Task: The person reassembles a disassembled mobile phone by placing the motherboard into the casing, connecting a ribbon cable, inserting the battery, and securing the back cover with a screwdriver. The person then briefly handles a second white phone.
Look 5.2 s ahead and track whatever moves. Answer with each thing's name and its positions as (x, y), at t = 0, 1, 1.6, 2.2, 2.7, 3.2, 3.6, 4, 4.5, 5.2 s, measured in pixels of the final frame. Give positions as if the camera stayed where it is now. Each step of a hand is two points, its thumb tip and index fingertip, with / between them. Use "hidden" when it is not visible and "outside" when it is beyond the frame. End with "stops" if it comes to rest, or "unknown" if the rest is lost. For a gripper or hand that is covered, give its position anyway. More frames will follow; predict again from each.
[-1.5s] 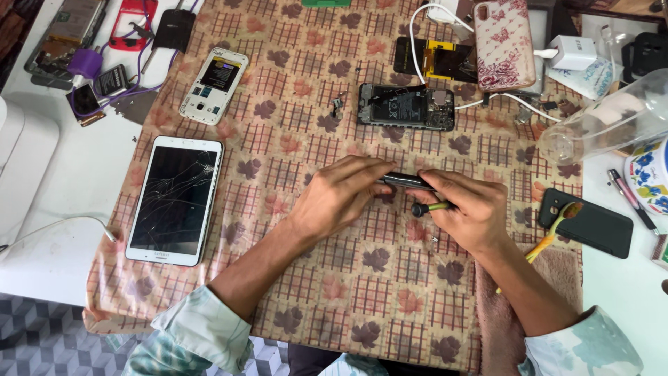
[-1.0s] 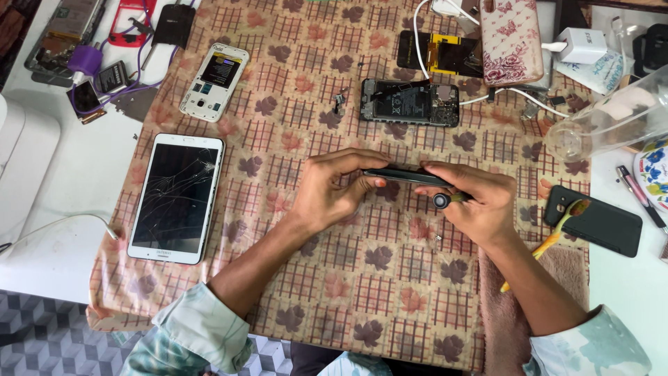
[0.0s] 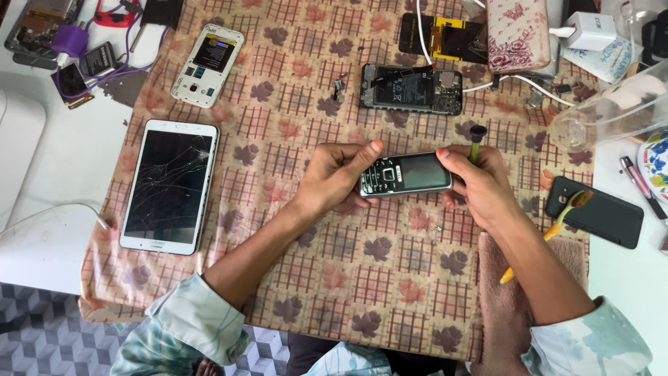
black keypad phone: (406, 174) (420, 169) (406, 180) (407, 190) (406, 187) (396, 178) (398, 178) (412, 188) (397, 183) (388, 181)
green and black screwdriver: (475, 149) (469, 159) (438, 210) (434, 223) (425, 223) (430, 213) (421, 210) (424, 206) (438, 209) (441, 181)
left hand: (377, 146)/(384, 171) (385, 182)/(386, 162) (397, 197)/(399, 173) (398, 203)/(398, 178) (388, 199)/(396, 176) (387, 183)/(391, 164) (395, 202)/(399, 161) (391, 189)/(401, 172) (389, 198)/(388, 174) (384, 205)/(387, 167)
right hand: (443, 150)/(434, 163) (437, 184)/(429, 163) (416, 182)/(416, 169) (416, 202)/(431, 170) (412, 194)/(425, 183) (408, 191)/(417, 167) (412, 184)/(416, 169) (410, 201)/(413, 166) (407, 202)/(402, 174) (411, 203)/(408, 144)

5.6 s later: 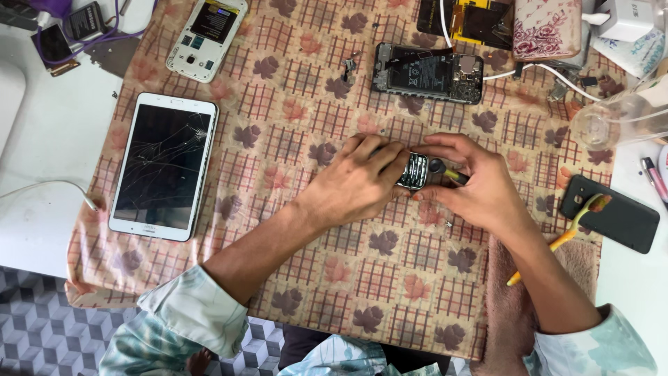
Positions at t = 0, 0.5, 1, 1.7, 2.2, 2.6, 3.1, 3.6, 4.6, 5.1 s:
black keypad phone: (411, 171) (407, 177) (404, 174) (425, 181) (406, 175) (381, 170) (406, 163) (403, 165) (398, 167) (414, 166)
green and black screwdriver: (449, 173) (462, 175) (461, 187) (481, 186) (464, 200) (420, 215) (425, 212) (421, 212) (428, 202) (434, 193)
left hand: (389, 176)/(399, 153) (406, 199)/(416, 154) (406, 180)/(408, 168) (402, 186)/(427, 171) (411, 182)/(410, 174) (359, 137)/(376, 147) (386, 147)/(396, 140) (381, 129)/(390, 134) (366, 140)/(370, 144) (372, 159)/(388, 156)
right hand: (419, 196)/(427, 142) (427, 193)/(425, 175) (430, 190)/(425, 177) (436, 195)/(435, 173) (432, 186)/(431, 167) (393, 198)/(406, 161) (421, 188)/(425, 158) (413, 185)/(417, 159) (413, 179)/(421, 155) (427, 182)/(433, 168)

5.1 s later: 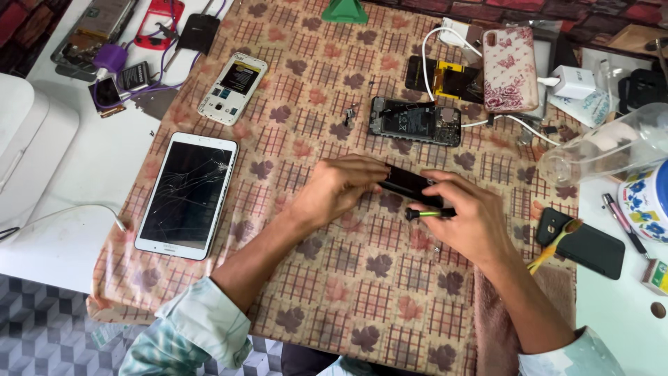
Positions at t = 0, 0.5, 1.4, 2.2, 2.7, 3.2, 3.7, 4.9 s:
black keypad phone: (411, 187) (437, 178) (509, 148) (513, 142) (510, 142) (509, 144) (517, 147) (517, 147)
green and black screwdriver: (430, 213) (447, 194) (500, 167) (496, 168) (493, 168) (492, 170) (491, 186) (550, 185)
white tablet with cracked screen: (186, 195) (186, 195) (186, 195) (196, 192) (164, 180) (226, 182) (187, 203) (178, 192)
white phone with exposed battery: (233, 89) (233, 89) (233, 89) (233, 89) (233, 89) (233, 89) (233, 89) (405, 220)
left hand: (374, 180)/(387, 178) (369, 170)/(384, 163) (246, 107)/(201, 88) (243, 203)/(166, 158) (165, 177)/(176, 146) (194, 164)/(230, 154) (227, 199)/(172, 137) (388, 247)/(392, 196)
right hand: (424, 203)/(428, 190) (448, 196)/(452, 177) (501, 159)/(519, 155) (501, 151)/(508, 156) (499, 156)/(505, 161) (493, 158)/(504, 163) (489, 161)/(492, 155) (534, 164)/(501, 167)

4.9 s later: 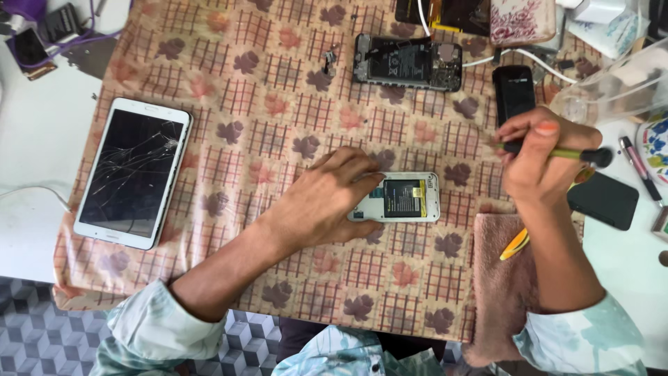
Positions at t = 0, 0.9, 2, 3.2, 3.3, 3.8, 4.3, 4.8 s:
green and black screwdriver: (558, 153) (478, 155) (469, 177) (453, 186) (444, 190) (443, 191) (458, 180) (456, 187)
white phone with exposed battery: (394, 197) (389, 191) (389, 194) (387, 231) (379, 239) (378, 237) (382, 236) (386, 231)
left hand: (375, 227)/(379, 170) (367, 237)/(377, 181) (366, 242)/(375, 184) (387, 249)/(374, 205) (394, 240)/(384, 204) (396, 231)/(390, 202) (396, 234)/(393, 209) (399, 231)/(399, 203)
right hand: (544, 129)/(501, 131) (448, 160)/(482, 112) (437, 191)/(491, 157) (429, 201)/(459, 163) (423, 206)/(455, 163) (429, 204)/(452, 168) (441, 203)/(469, 154) (439, 207)/(464, 162)

